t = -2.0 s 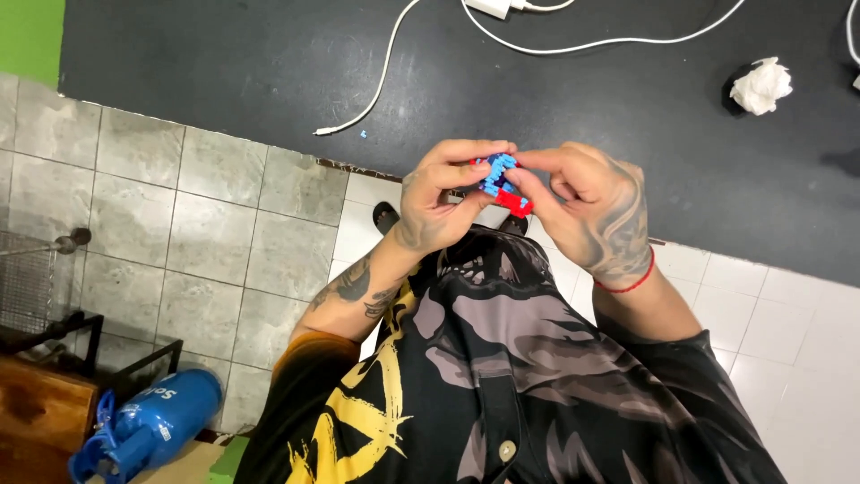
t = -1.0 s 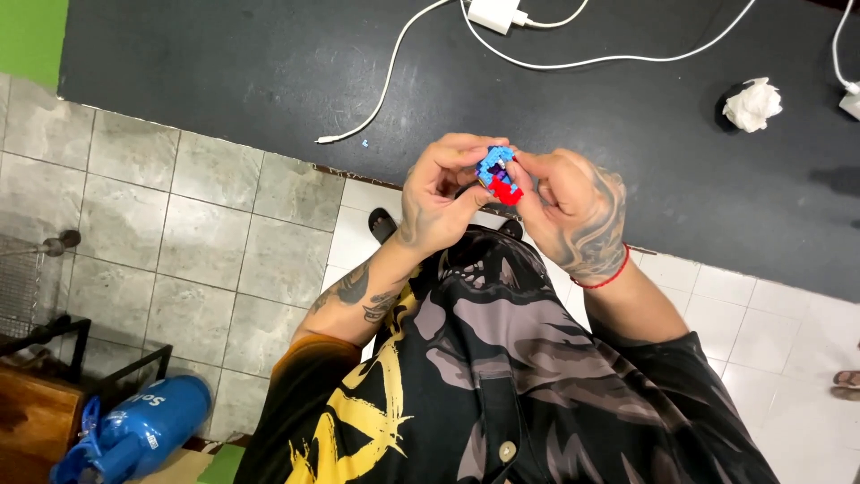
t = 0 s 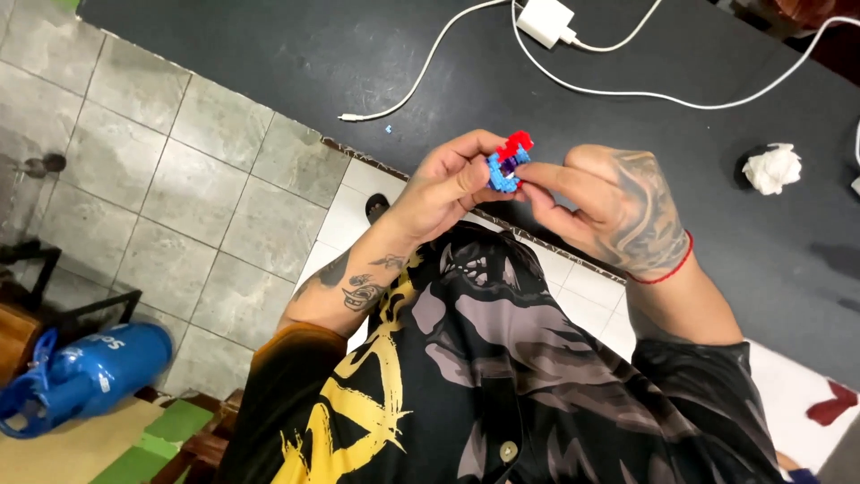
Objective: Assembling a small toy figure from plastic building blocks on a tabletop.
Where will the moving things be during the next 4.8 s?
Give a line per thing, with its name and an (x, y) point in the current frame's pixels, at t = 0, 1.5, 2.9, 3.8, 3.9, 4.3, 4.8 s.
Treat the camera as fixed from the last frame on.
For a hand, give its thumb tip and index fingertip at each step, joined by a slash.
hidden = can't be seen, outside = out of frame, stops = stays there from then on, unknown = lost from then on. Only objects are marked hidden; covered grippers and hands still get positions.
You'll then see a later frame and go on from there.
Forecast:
blue, red and purple block figure: (507, 163) (519, 102) (534, 97) (546, 100) (547, 101) (549, 101) (463, 96)
tiny light blue brick: hidden hidden (567, 108) (574, 89) (575, 89) (575, 88) (527, 130)
left hand: (486, 162)/(519, 147) (494, 98)/(531, 96) (516, 93)/(544, 89) (540, 125)/(546, 66) (541, 126)/(547, 66) (541, 124)/(546, 67) (462, 111)/(457, 70)
right hand: (530, 179)/(526, 176) (567, 113)/(563, 105) (575, 132)/(569, 121) (574, 109)/(572, 102) (575, 107)/(574, 101) (574, 107)/(572, 102) (540, 142)/(539, 132)

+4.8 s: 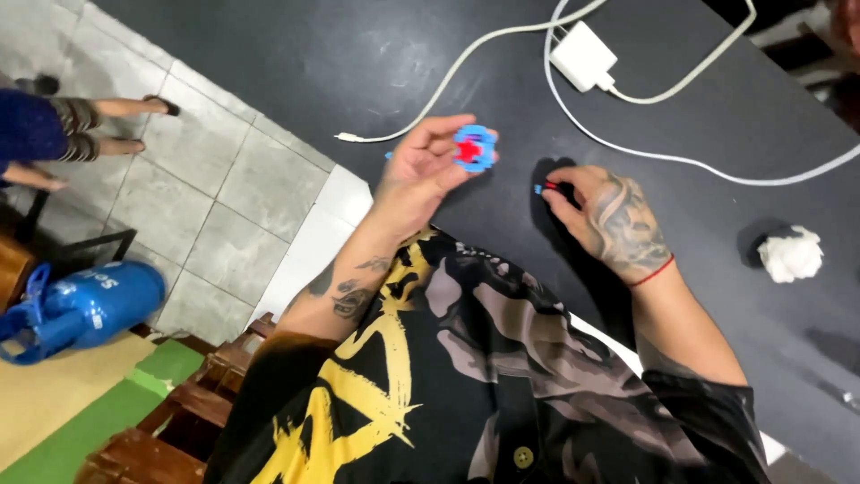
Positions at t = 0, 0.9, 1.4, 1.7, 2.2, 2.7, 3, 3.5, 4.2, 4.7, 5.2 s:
blue, red and purple block figure: (473, 148) (512, 165) (520, 183) (528, 187) (551, 199) (558, 202) (560, 202) (559, 206) (557, 212) (552, 202) (551, 192)
flat red block piece: (552, 186) (592, 194) (604, 195) (602, 198) (575, 196) (580, 196) (579, 197) (577, 199) (574, 206) (572, 207) (572, 195)
left hand: (469, 169)/(472, 114) (501, 184)/(515, 136) (510, 204)/(527, 151) (521, 212)/(531, 157) (541, 219)/(549, 170) (547, 225)/(557, 172) (548, 224)/(559, 172) (549, 226)/(558, 179) (547, 229)/(557, 190) (544, 223)/(557, 169) (543, 215)/(554, 163)
right hand: (550, 193)/(552, 178) (594, 195)/(595, 186) (608, 200)/(608, 196) (601, 202)/(610, 195) (574, 200)/(580, 199) (581, 201)/(584, 201) (578, 202)/(581, 203) (573, 204)/(581, 205) (567, 210)/(575, 211) (578, 206)/(574, 198) (575, 202)/(575, 190)

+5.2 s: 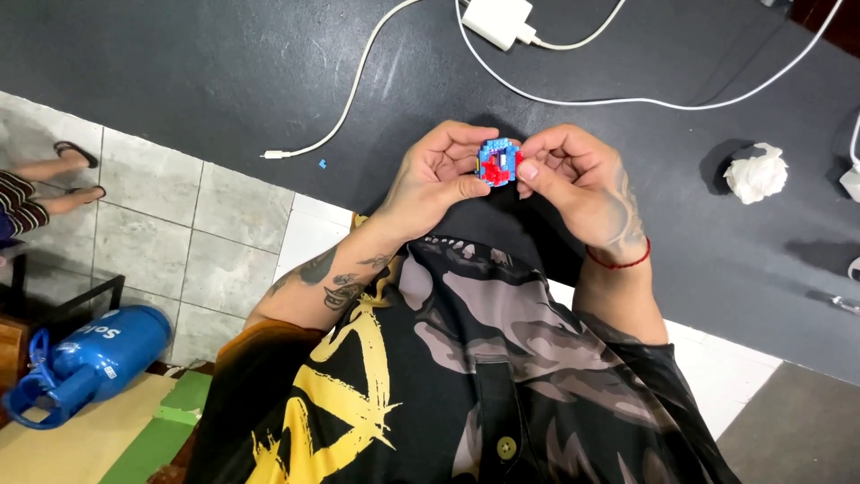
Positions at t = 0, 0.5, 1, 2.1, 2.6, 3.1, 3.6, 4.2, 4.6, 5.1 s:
blue, red and purple block figure: (497, 161) (504, 165) (491, 161) (480, 141) (486, 144) (485, 137) (500, 140) (500, 160) (504, 166) (519, 172)
flat red block piece: (519, 160) (524, 157) (535, 158) (549, 150) (539, 152) (540, 142) (529, 146) (510, 175) (511, 186) (527, 193)
left hand: (492, 187)/(494, 129) (501, 187)/(501, 133) (487, 184)/(485, 129) (462, 160)/(479, 119) (490, 173)/(467, 121) (503, 173)/(488, 116) (513, 168)/(500, 118) (515, 183)/(501, 147) (503, 178)/(507, 163) (516, 179)/(523, 170)
right hand: (523, 166)/(521, 153) (523, 164)/(528, 160) (534, 163)/(533, 157) (552, 159)/(559, 138) (542, 161)/(545, 139) (547, 151)/(550, 135) (533, 152)/(535, 143) (520, 173)/(518, 171) (522, 180)/(522, 177) (533, 188)/(535, 186)

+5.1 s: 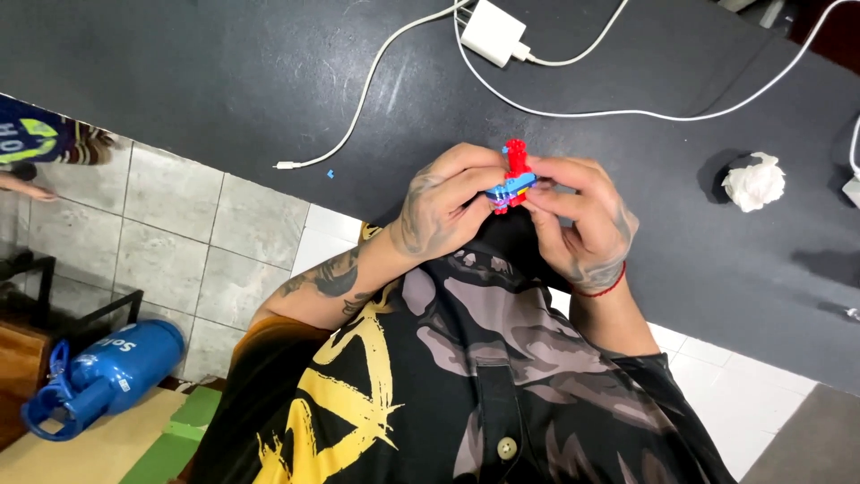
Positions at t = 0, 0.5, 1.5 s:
blue, red and purple block figure: (511, 181) (522, 181) (695, 316)
left hand: (509, 188)/(516, 180) (527, 195)/(519, 179) (682, 347)/(687, 320)
right hand: (524, 195)/(525, 193) (531, 205)/(549, 168) (678, 331)/(700, 304)

